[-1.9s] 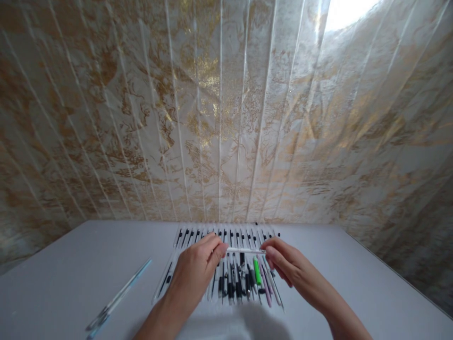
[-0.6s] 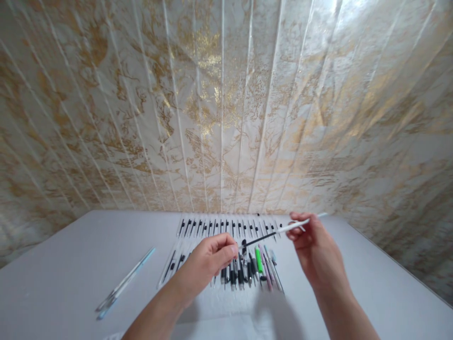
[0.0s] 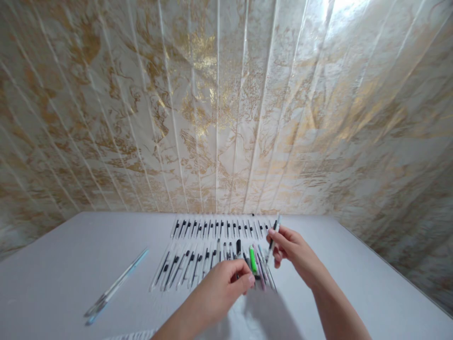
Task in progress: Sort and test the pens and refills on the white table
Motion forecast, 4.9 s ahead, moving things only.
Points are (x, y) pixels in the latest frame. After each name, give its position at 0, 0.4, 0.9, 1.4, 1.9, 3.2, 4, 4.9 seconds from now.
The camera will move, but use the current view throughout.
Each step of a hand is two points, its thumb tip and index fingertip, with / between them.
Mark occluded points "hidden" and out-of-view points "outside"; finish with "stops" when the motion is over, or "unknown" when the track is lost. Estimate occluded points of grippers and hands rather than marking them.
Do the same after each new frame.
white pen barrel: (273, 238) (279, 269) (275, 268) hidden hidden (274, 268) stops
pale green pen barrel: (110, 290) (110, 290) (110, 290) (110, 290) (110, 290) (110, 290) (110, 290) (139, 250)
black refill with white tip: (241, 276) (241, 270) (242, 264) (243, 257) hidden hidden hidden hidden
left hand: (255, 277)/(252, 289) (249, 278)/(248, 291) (247, 277)/(246, 288) (246, 249)/(249, 259) (238, 249)/(242, 249) (200, 216)/(199, 210) (80, 170)/(66, 160) (142, 255)/(133, 267)
right hand: (267, 231)/(270, 244) (275, 259)/(279, 268) (278, 265)/(273, 264) (252, 259)/(250, 257) (231, 262)/(230, 265) (289, 261)/(279, 260) (288, 261)/(275, 250) (278, 240)/(272, 237)

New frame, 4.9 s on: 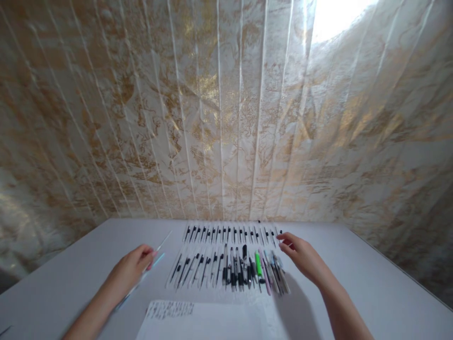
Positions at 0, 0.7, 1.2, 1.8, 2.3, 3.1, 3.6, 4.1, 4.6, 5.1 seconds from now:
pale green pen barrel: (159, 247) (239, 255) (243, 251) (242, 248) (246, 246) (254, 249) (306, 228) (282, 259) (287, 271) (286, 269)
black refill with pale tip: hidden hidden hidden hidden hidden hidden (234, 254) (247, 280) hidden hidden
left hand: (161, 252)/(153, 263) (241, 267)/(240, 265) (228, 255)/(228, 262) (221, 250)/(222, 260) (223, 251)/(221, 263) (232, 263)/(229, 277) (226, 264)/(221, 276) (247, 281)/(250, 294) (250, 286)/(253, 298) (251, 286)/(252, 301)
right hand: (281, 243)/(276, 240) (250, 245)/(258, 258) (258, 240)/(271, 262) (259, 247)/(260, 256) (259, 244)/(261, 252) (262, 239)/(263, 245) (314, 215)/(312, 221) (274, 251)/(278, 260) (289, 267)/(290, 273) (290, 268)/(287, 270)

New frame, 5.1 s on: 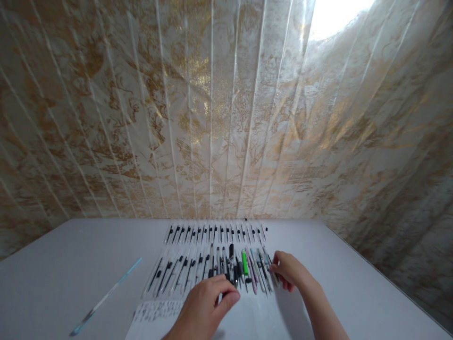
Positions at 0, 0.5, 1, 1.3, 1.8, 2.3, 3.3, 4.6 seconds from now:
blue and white pen barrel: (118, 283) (118, 283) (118, 283) (118, 283) (118, 283) (118, 283) hidden (241, 254)
left hand: (239, 291)/(239, 307) (229, 265)/(227, 296) (214, 263)/(215, 254) (218, 263)/(219, 256) (214, 260)/(214, 255) (197, 242)/(198, 236) unknown
right hand: (275, 266)/(272, 268) (225, 283)/(232, 279) (217, 292)/(212, 292) (274, 258)/(273, 262) (278, 267)/(274, 264) (282, 266)/(273, 257) (281, 261)/(272, 254) (253, 241)/(264, 258)

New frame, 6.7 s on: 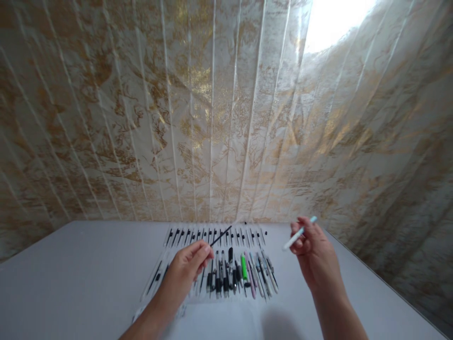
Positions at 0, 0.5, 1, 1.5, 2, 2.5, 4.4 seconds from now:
blue and white pen barrel: (299, 233) (261, 258) (284, 263) (277, 270) stops
black refill with blue tip: (220, 236) (215, 283) (215, 277) (215, 280) (224, 301) hidden hidden
left hand: (214, 247)/(212, 264) (222, 260)/(224, 274) (216, 258)/(221, 260) (216, 260)/(222, 260) (233, 268)/(234, 272) (216, 259)/(211, 247) outside
right hand: (299, 222)/(293, 223) (249, 245)/(253, 257) (283, 257)/(280, 261) (278, 263)/(276, 261) (233, 282)/(227, 278) (231, 290)/(221, 290) (277, 260)/(279, 258)

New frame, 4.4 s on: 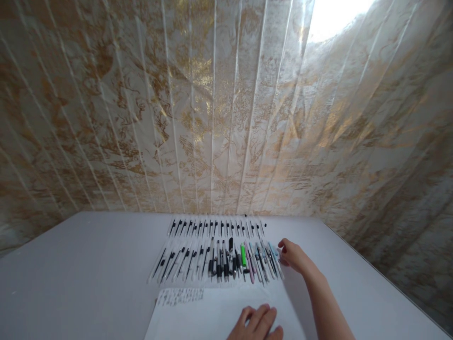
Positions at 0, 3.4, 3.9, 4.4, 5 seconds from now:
black ink refill: (159, 263) (159, 263) (159, 263) (159, 263) (157, 254)
left hand: (276, 335)/(280, 329) (229, 335)/outside (194, 275)/(195, 279) (163, 257)/(171, 248) (158, 256)/(159, 246)
right hand: (275, 250)/(277, 248) (222, 311)/(212, 310) (225, 307)/(218, 310) (226, 312)/(217, 313) (228, 312)/(216, 313)

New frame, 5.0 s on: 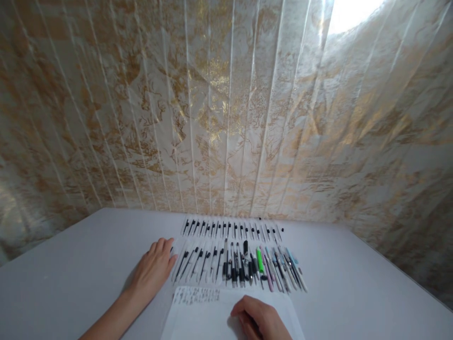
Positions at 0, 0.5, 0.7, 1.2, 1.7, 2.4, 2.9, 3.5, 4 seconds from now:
black ink refill: (171, 250) hidden hidden hidden (168, 253) (260, 249) (246, 262) stops
left hand: (172, 253)/(173, 243) (170, 243)/(168, 247) (165, 249)/(165, 252) (160, 256)/(163, 256) (169, 256)/(166, 262) (244, 273)/(238, 286) (244, 268)/(239, 283) (230, 258)/(230, 271) (243, 265)/(245, 280)
right hand: (245, 321)/(233, 320) (246, 322)/(232, 321) (247, 322)/(232, 321) (249, 319)/(235, 316) (249, 307)/(237, 298) (279, 228)/(275, 240) (246, 257)/(241, 248) (226, 289)/(221, 290) (255, 264)/(256, 264)

